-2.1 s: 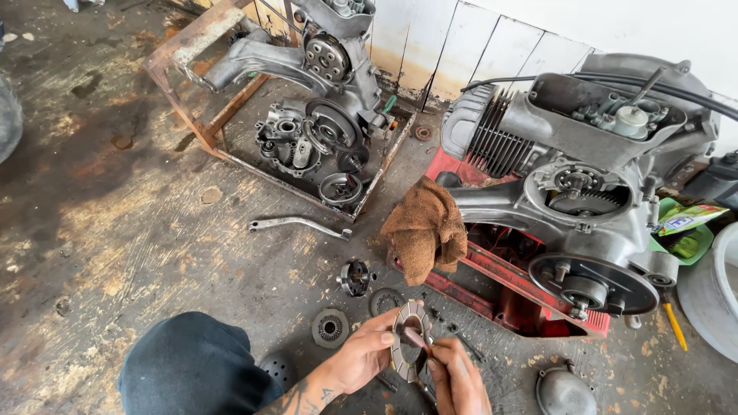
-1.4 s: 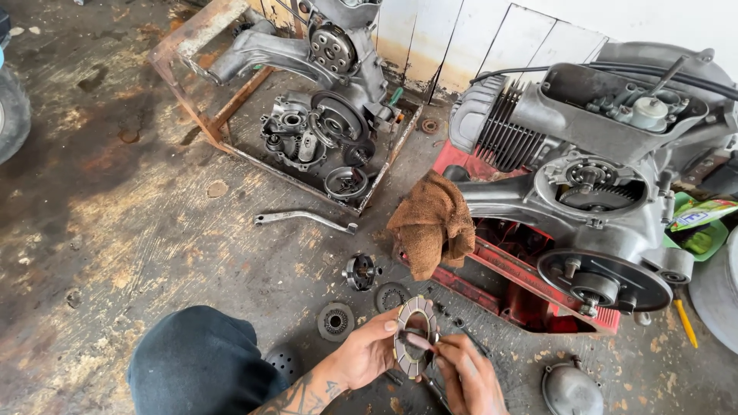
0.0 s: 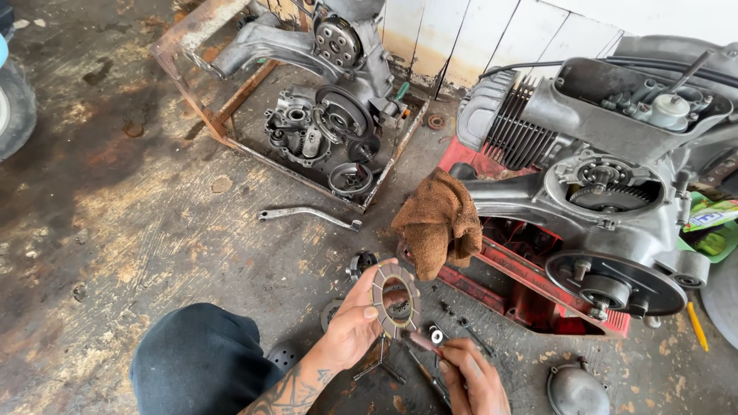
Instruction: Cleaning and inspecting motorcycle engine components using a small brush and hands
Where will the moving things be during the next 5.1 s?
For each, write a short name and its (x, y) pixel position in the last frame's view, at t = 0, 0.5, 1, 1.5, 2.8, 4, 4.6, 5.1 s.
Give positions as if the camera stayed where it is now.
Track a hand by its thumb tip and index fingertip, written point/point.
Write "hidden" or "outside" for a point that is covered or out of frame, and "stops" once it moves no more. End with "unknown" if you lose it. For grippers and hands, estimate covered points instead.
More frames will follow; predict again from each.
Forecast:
segmented clutch friction plate ring: (397, 301) (400, 307) (397, 307) (404, 313) (405, 325) (407, 337) (407, 331) (405, 330)
small pink brush: (430, 346) (437, 332) (442, 329) (449, 320) (453, 327) (450, 352) (447, 349) (448, 344)
left hand: (375, 314)/(397, 262) (387, 331)/(399, 263) (377, 327)/(393, 263) (379, 316)/(411, 275) (381, 298)/(425, 309) (393, 303)/(430, 333) (386, 304)/(428, 315) (384, 303)/(420, 331)
right hand: (443, 366)/(440, 356) (447, 352)/(444, 343) (453, 348)/(449, 336) (462, 337)/(458, 322) (463, 339)/(460, 330) (449, 359)/(451, 348) (448, 357)/(450, 343) (453, 352)/(455, 340)

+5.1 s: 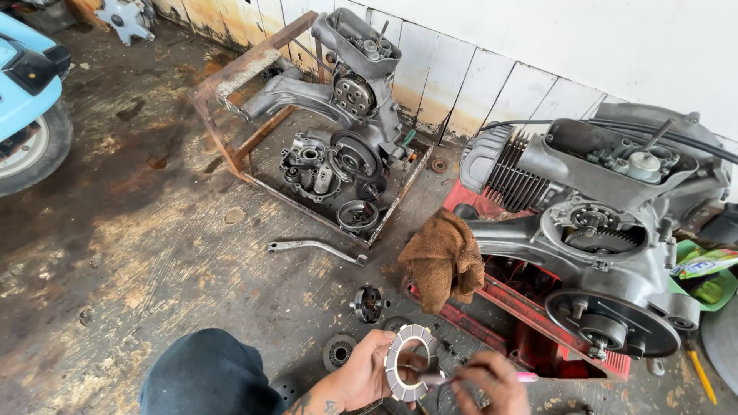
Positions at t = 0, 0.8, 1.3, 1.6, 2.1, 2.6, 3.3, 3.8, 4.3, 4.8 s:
segmented clutch friction plate ring: (411, 362) (414, 365) (412, 361) (416, 361) (409, 353) (402, 339) (403, 334) (417, 352) (424, 370) (424, 367)
small pink brush: (452, 379) (463, 372) (458, 364) (459, 366) (453, 361) (437, 369) (429, 375) (438, 373) (447, 357) (452, 349)
left hand: (391, 334)/(425, 364) (391, 341)/(431, 342) (389, 342)/(427, 333) (394, 350)/(430, 330) (387, 351)/(416, 315) (389, 364)/(397, 302) (404, 366)/(399, 304) (409, 378)/(419, 320) (405, 386)/(434, 341) (403, 384)/(436, 338)
right hand: (457, 388)/(459, 376) (465, 380)/(470, 375) (464, 372)/(470, 368) (467, 371)/(473, 366) (462, 372)/(466, 366) (446, 377)/(449, 380) (433, 382)/(433, 385) (439, 381)/(441, 382) (450, 366)/(452, 372) (455, 363)/(463, 365)

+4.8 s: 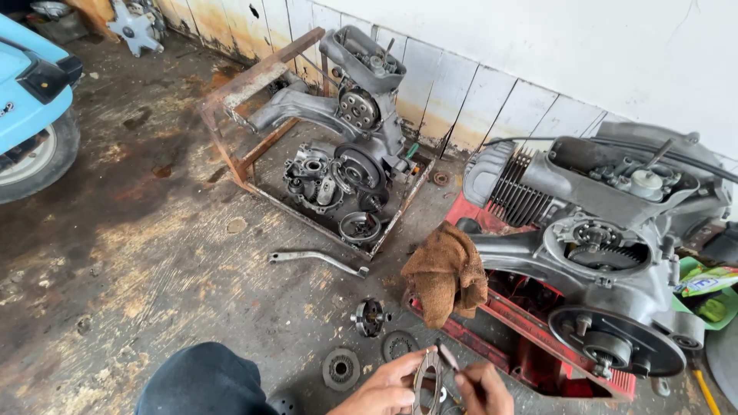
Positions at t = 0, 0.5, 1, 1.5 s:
segmented clutch friction plate ring: (428, 384) (418, 373) (401, 348) (407, 350)
small pink brush: (454, 365) (448, 372) (430, 390) (432, 392)
left hand: (406, 401)/(440, 354) (394, 383)/(424, 340) (391, 371)/(398, 311) (410, 385)/(401, 315)
right hand: (458, 379)/(466, 382) (450, 383)/(454, 387) (434, 401)/(442, 408) (439, 402)/(442, 407)

